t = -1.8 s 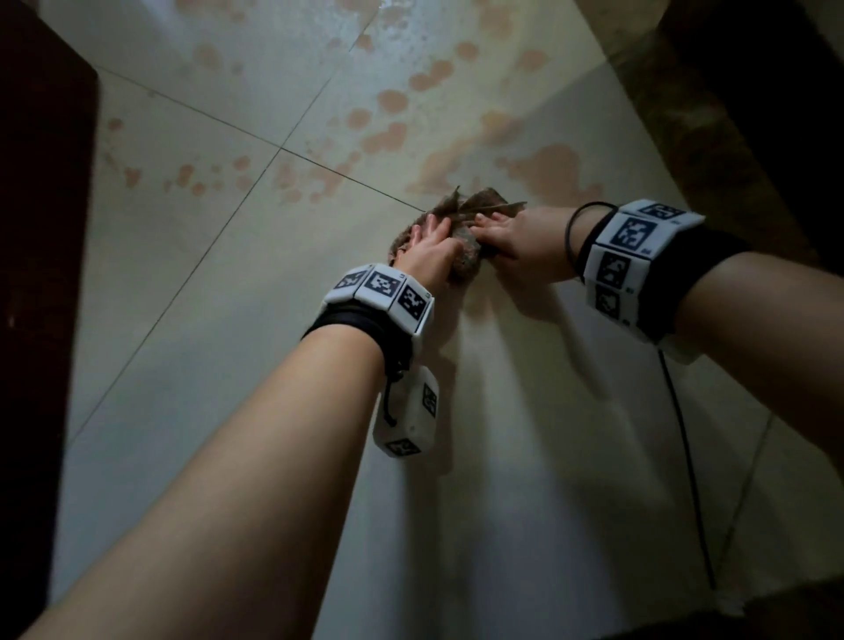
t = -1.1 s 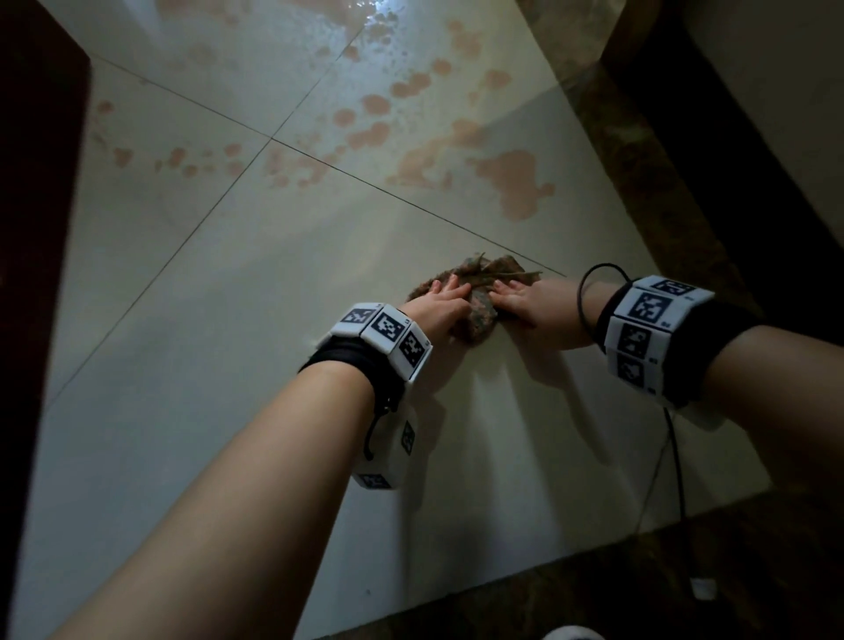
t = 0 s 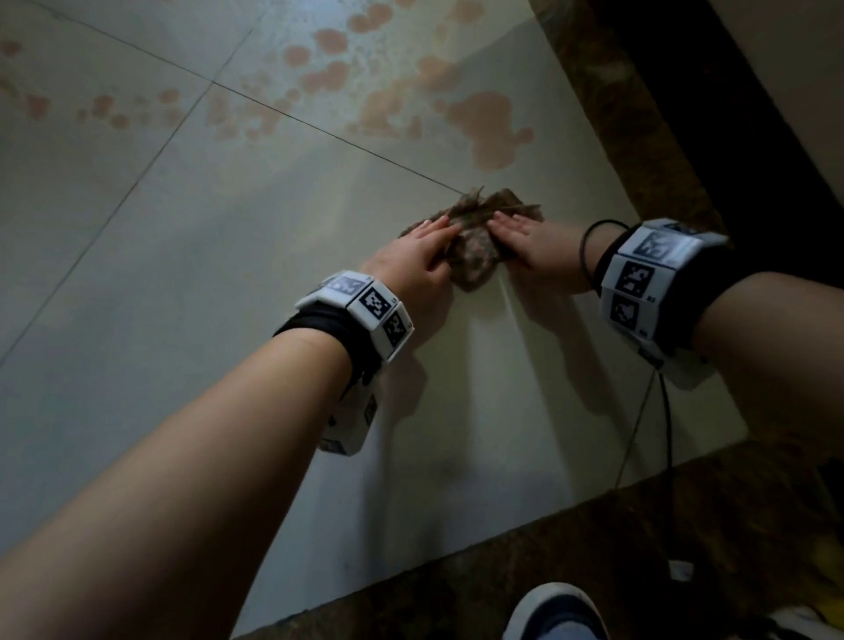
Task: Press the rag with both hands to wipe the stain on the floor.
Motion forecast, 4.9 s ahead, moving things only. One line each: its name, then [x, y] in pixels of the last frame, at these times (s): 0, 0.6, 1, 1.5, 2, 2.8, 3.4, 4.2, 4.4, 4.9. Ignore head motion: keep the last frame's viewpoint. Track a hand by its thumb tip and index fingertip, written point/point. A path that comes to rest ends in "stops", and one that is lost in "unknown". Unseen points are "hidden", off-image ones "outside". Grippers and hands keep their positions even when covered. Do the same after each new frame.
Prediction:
brown patterned rag: [475, 235] [481, 180] [484, 160] [478, 138] [470, 128] [424, 100] [371, 106] [367, 123] stops
left hand: [451, 255]/[459, 217] [469, 220]/[463, 185] [467, 196]/[465, 182] [464, 150]/[472, 166] [449, 163]/[440, 156] [415, 146]/[397, 116] [356, 157]/[342, 136] outside outside outside
right hand: [507, 257]/[494, 211] [496, 184]/[492, 155] [493, 165]/[491, 136] [486, 148]/[491, 122] [481, 131]/[486, 105] [425, 118]/[444, 86] [372, 138]/[387, 89] outside outside outside

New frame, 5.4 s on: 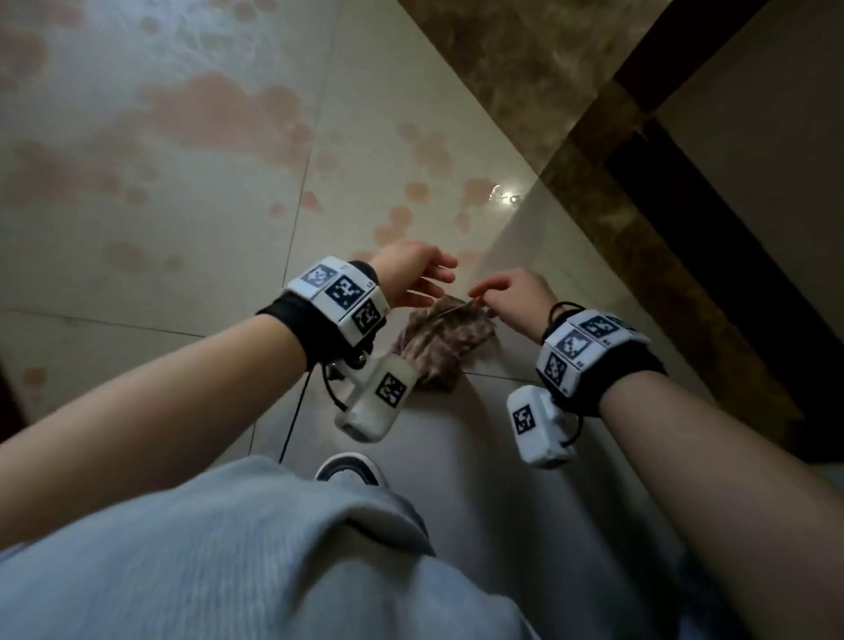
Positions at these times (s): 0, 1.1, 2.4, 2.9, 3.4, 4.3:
brown patterned rag: [442, 340] [487, 296] [560, 261] [526, 231] [493, 205] [444, 161]
left hand: [443, 260]/[457, 265] [470, 323]/[477, 278] [553, 288]/[557, 244] [510, 257]/[516, 213] [476, 229]/[482, 186] [429, 184]/[429, 141]
right hand: [489, 295]/[465, 294] [495, 324]/[493, 280] [547, 293]/[574, 259] [517, 265]/[536, 225] [494, 239]/[503, 199] [456, 180]/[454, 148]

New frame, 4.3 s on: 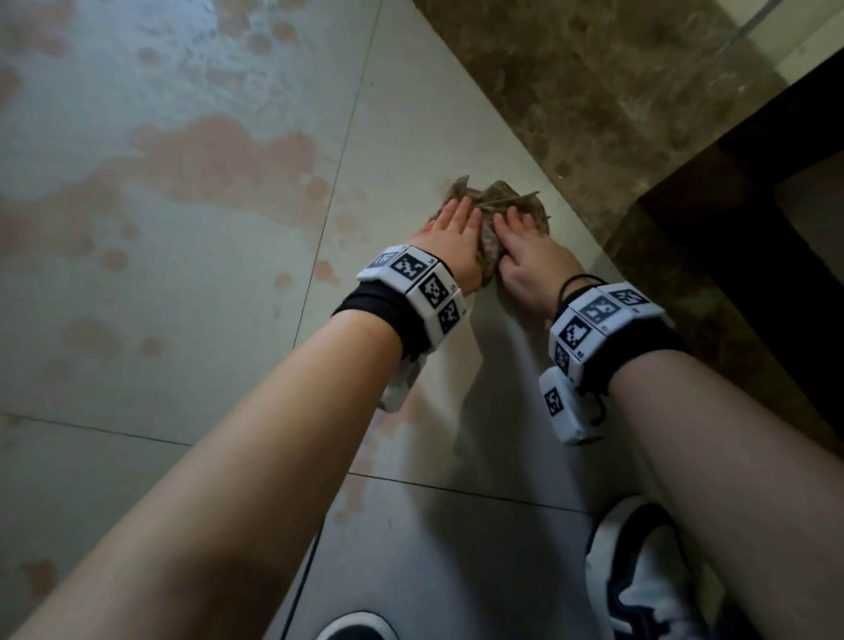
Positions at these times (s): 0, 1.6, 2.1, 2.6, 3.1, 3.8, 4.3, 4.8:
brown patterned rag: [488, 227] [402, 350] [380, 405] [356, 481] [315, 519] [261, 567] [196, 518] [172, 552]
left hand: [470, 255]/[471, 201] [373, 378]/[399, 317] [342, 435]/[391, 374] [295, 522]/[356, 458] [239, 565]/[316, 496] [169, 636]/[252, 546] [133, 633]/[167, 506] outside/[153, 543]
right hand: [503, 251]/[500, 209] [423, 379]/[430, 356] [416, 431]/[417, 420] [381, 457]/[384, 453] [375, 494]/[347, 493] [313, 532]/[285, 536] [224, 478]/[194, 479] [211, 503]/[171, 501]

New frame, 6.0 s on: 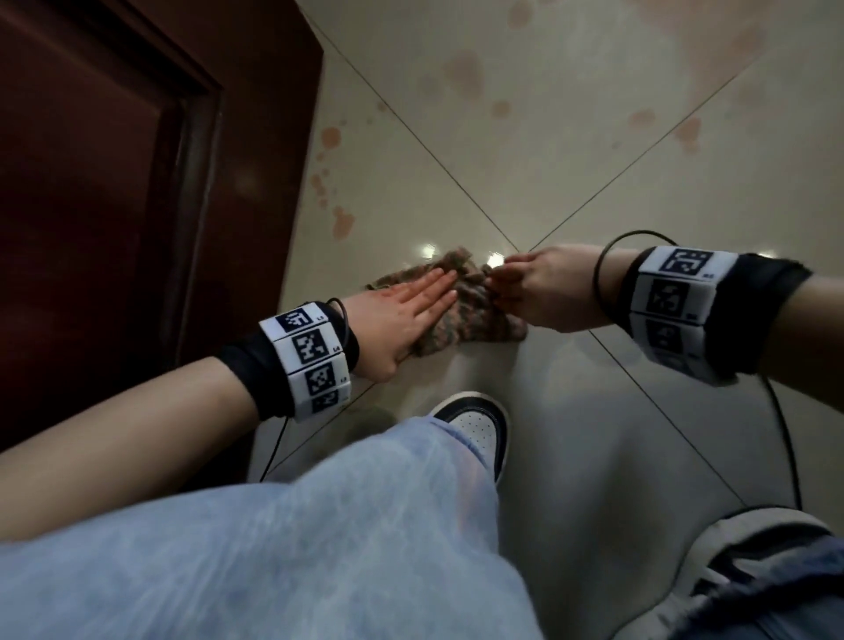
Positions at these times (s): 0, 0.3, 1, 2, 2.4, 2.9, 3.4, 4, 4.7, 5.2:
brown patterned rag: [456, 306] [407, 249] [361, 196] [389, 108] [439, 81] [502, 99] [583, 110] [696, 107] [752, 54] outside
left hand: [390, 346]/[455, 285] [385, 322]/[401, 237] [381, 243]/[339, 200] [394, 169]/[366, 107] [422, 140]/[415, 69] [467, 151]/[482, 79] [532, 164]/[571, 94] [639, 157]/[691, 82] [701, 106]/[734, 30] [697, 55]/outside
right hand: [511, 301]/[496, 306] [448, 259]/[419, 240] [394, 222]/[360, 192] [429, 151]/[394, 99] [472, 140]/[446, 75] [524, 168]/[506, 96] [607, 179]/[588, 113] [703, 182]/[698, 108] [753, 123]/[755, 48] [754, 66]/outside

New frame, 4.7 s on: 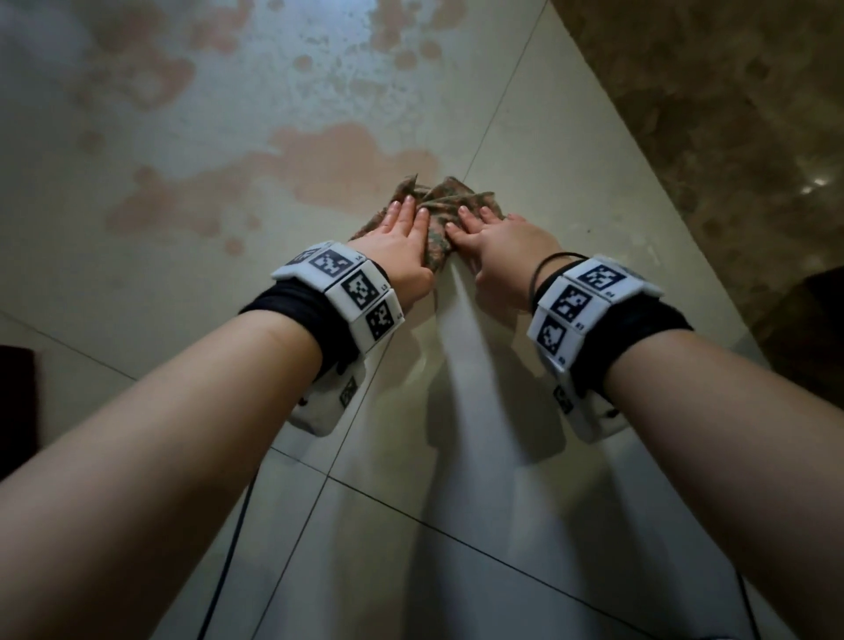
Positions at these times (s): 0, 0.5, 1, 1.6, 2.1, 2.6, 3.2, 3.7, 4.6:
brown patterned rag: [439, 219] [406, 176] [370, 150] [315, 151] [247, 169] [186, 183] [147, 172] [138, 165] [126, 134]
left hand: [423, 270]/[419, 203] [401, 231]/[389, 163] [368, 201]/[353, 139] [314, 202]/[292, 140] [260, 232]/[227, 160] [208, 253]/[166, 178] [189, 244]/[129, 169] [156, 225]/[119, 158] [139, 181]/[110, 134]
right hand: [471, 268]/[442, 212] [450, 223]/[410, 175] [411, 191]/[380, 143] [343, 175]/[334, 146] [282, 179]/[269, 149] [215, 198]/[193, 170] [175, 196]/[152, 163] [158, 178]/[154, 151] [158, 166]/[148, 141]

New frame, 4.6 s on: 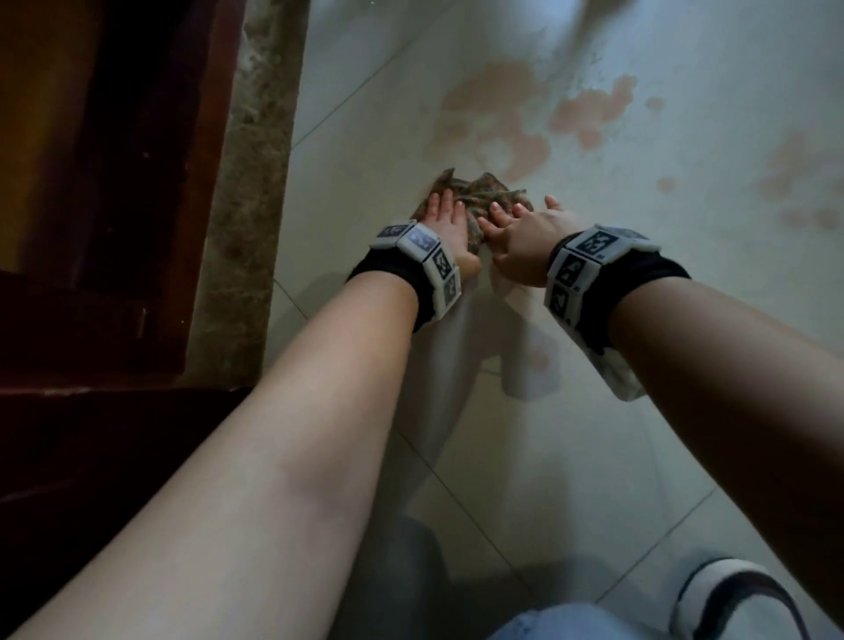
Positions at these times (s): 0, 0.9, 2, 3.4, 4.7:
brown patterned rag: [471, 207] [458, 127] [465, 169] [547, 363] [478, 249]
left hand: [470, 259]/[452, 197] [457, 172]/[439, 117] [453, 220]/[449, 158] [525, 427]/[548, 341] [484, 291]/[458, 233]
right hand: [489, 248]/[478, 211] [473, 164]/[467, 132] [492, 225]/[474, 176] [644, 416]/[573, 361] [501, 286]/[484, 242]

